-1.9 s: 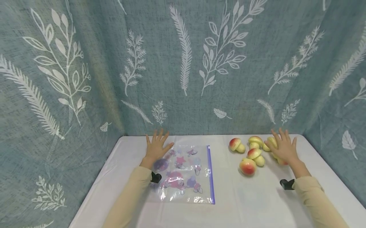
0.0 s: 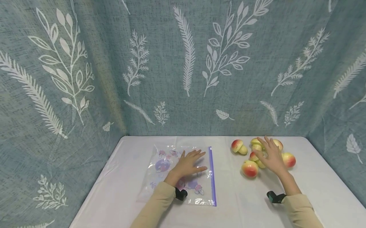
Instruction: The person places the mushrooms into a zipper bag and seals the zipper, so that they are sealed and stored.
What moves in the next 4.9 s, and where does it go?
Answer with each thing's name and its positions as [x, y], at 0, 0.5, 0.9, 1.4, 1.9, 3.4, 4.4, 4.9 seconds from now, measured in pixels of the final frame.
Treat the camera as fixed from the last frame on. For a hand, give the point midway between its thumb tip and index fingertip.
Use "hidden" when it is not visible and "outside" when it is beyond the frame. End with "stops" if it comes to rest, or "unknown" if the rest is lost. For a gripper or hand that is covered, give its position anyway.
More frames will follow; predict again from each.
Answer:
left hand: [198, 158] [202, 166] [204, 168] [204, 168] [203, 167] [202, 168] [200, 164] [200, 162]
right hand: [246, 143] [241, 145] [240, 145] [238, 145] [236, 145] [228, 150] [224, 152] [216, 157]

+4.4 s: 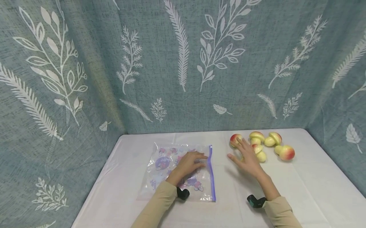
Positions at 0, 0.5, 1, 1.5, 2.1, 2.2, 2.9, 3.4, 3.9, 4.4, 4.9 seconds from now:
left hand: [199, 160] [199, 158] [199, 157] [199, 157] [198, 155] [198, 155] [197, 153] [196, 150] [196, 148] [195, 146] [195, 150]
right hand: [222, 148] [215, 153] [208, 160] [205, 162] [206, 164] [206, 165] [207, 168] stops

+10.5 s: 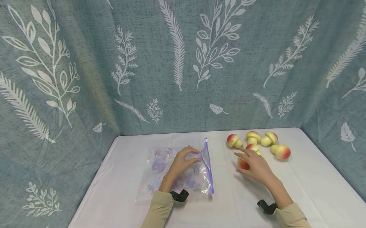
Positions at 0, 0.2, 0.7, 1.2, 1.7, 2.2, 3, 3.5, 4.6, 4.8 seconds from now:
yellow toy mushroom with red cap: [245, 162] [245, 162] [245, 162] [245, 163] [242, 161] [239, 159] [232, 155] [228, 154] [225, 155] [224, 155]
right hand: [227, 160] [228, 161] [231, 162] [233, 162] [230, 160] [227, 158] [221, 154] [217, 152] stops

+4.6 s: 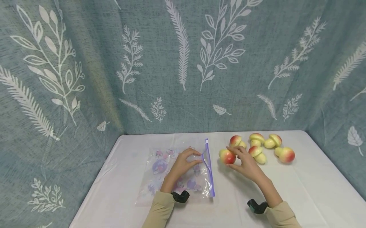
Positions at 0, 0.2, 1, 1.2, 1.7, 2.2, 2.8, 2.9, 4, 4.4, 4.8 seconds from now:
yellow toy mushroom with red cap: [228, 156] [227, 157] [224, 158] [222, 160] [219, 161] [216, 161] [214, 161] [214, 161] [214, 163] [212, 164] [211, 164]
right hand: [218, 155] [218, 155] [216, 157] [214, 158] [212, 158] [210, 159] [207, 159] [207, 159] [206, 161] [205, 162] [204, 162]

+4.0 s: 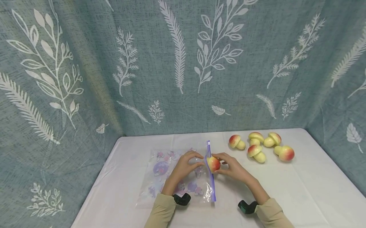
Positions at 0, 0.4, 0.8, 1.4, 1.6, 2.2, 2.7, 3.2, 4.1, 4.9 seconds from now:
yellow toy mushroom with red cap: [213, 164] [211, 165] [209, 165] [209, 165] [209, 165] [207, 165] [205, 167] [203, 169] stops
right hand: [205, 162] [203, 163] [203, 164] [202, 163] [203, 163] [205, 164] [204, 164] [203, 164] [206, 162] [213, 155]

